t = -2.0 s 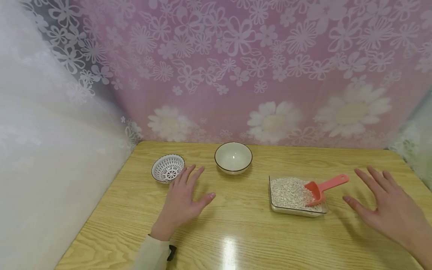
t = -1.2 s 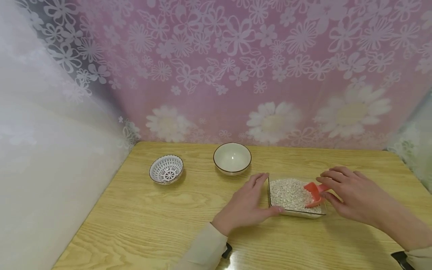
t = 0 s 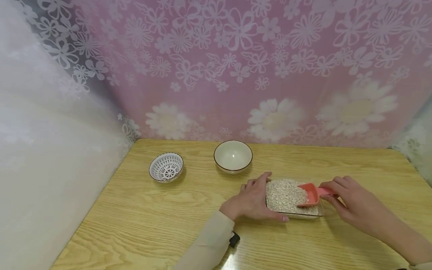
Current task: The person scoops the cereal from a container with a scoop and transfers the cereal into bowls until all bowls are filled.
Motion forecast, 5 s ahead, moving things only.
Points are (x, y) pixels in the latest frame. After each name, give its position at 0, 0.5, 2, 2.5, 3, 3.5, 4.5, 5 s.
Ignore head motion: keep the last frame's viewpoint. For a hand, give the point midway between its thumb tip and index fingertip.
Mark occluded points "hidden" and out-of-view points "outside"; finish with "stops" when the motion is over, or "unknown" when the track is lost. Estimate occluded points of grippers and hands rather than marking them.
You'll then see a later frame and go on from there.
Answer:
red plastic scoop: (311, 194) (306, 196) (310, 194) (310, 191) (309, 185) (305, 176) (294, 157) (277, 149)
left hand: (284, 192) (285, 191) (285, 193) (269, 180) (232, 149) (234, 150) (235, 154) (235, 154)
right hand: (321, 195) (311, 196) (327, 196) (326, 193) (326, 188) (321, 179) (308, 160) (291, 150)

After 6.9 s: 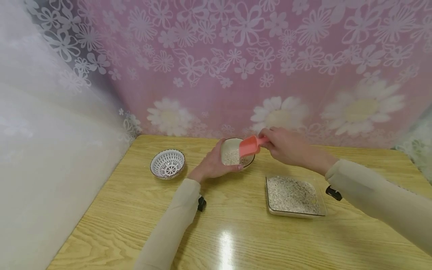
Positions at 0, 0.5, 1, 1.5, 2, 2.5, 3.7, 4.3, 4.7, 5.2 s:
red plastic scoop: (252, 145) (271, 152) (295, 166) (309, 186) (307, 186) (309, 192) (317, 195) (307, 196) (303, 197) (302, 196)
left hand: (238, 152) (237, 151) (245, 152) (273, 179) (283, 191) stops
right hand: (264, 143) (284, 153) (313, 171) (328, 187) (323, 189) (321, 193) (327, 195) (318, 197) (310, 199) (309, 198)

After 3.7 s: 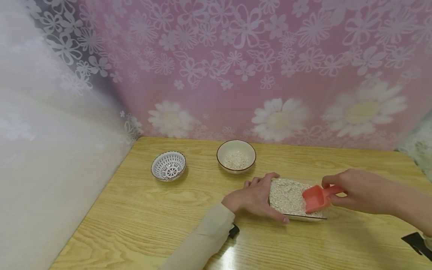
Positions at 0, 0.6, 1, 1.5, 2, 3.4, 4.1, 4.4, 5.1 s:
red plastic scoop: (319, 197) (309, 199) (304, 199) (303, 199) (304, 198) (302, 197) (304, 197) (307, 196) (312, 194)
right hand: (329, 197) (320, 200) (312, 201) (310, 200) (314, 202) (308, 198) (313, 198) (318, 197) (326, 198)

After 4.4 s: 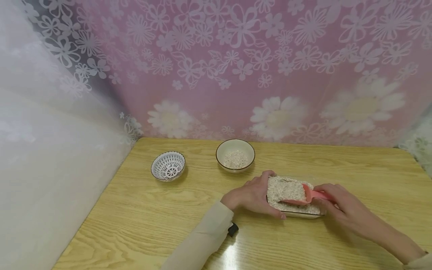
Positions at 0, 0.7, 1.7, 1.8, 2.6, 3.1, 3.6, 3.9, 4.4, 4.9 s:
red plastic scoop: (306, 194) (311, 192) (310, 181) (310, 179) (295, 160) (278, 152) (264, 149) (257, 149) (251, 143) (249, 141)
left hand: (285, 193) (283, 194) (242, 149) (239, 148) (236, 150) stops
right hand: (317, 196) (325, 196) (324, 186) (324, 184) (307, 165) (291, 157) (276, 150) (268, 150) (260, 141) (260, 138)

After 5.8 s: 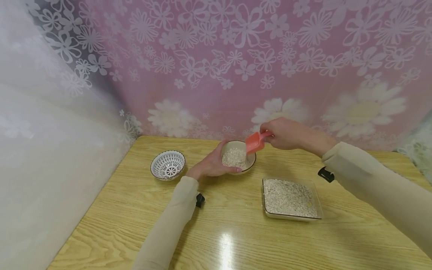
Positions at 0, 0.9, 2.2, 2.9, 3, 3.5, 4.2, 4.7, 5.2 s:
red plastic scoop: (257, 142) (250, 152) (293, 176) (303, 193) (307, 194) (322, 190) (314, 195) (305, 197) (299, 197)
cream bowl with dark rim: (238, 157) (232, 167) stops
left hand: (239, 154) (232, 163) (264, 194) (274, 196) (276, 195) (283, 195) stops
right hand: (266, 140) (260, 150) (307, 178) (316, 192) (322, 193) (335, 189) (322, 192) (315, 197) (308, 198)

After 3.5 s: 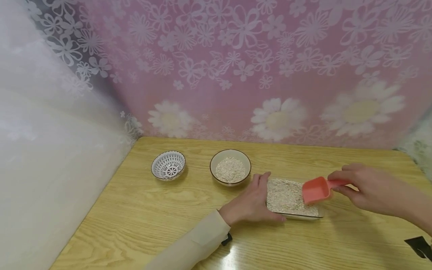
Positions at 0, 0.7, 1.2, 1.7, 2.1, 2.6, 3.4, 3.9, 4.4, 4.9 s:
red plastic scoop: (321, 189) (313, 194) (304, 196) (298, 196) (299, 195) (310, 189) (311, 183) (308, 176) (298, 169) (281, 159)
left hand: (282, 194) (285, 194) (285, 194) (285, 194) (285, 194) (285, 195) (284, 194) (272, 183) (236, 158) (230, 161)
right hand: (333, 188) (321, 191) (314, 196) (307, 197) (313, 195) (326, 192) (326, 187) (323, 181) (312, 174) (295, 163)

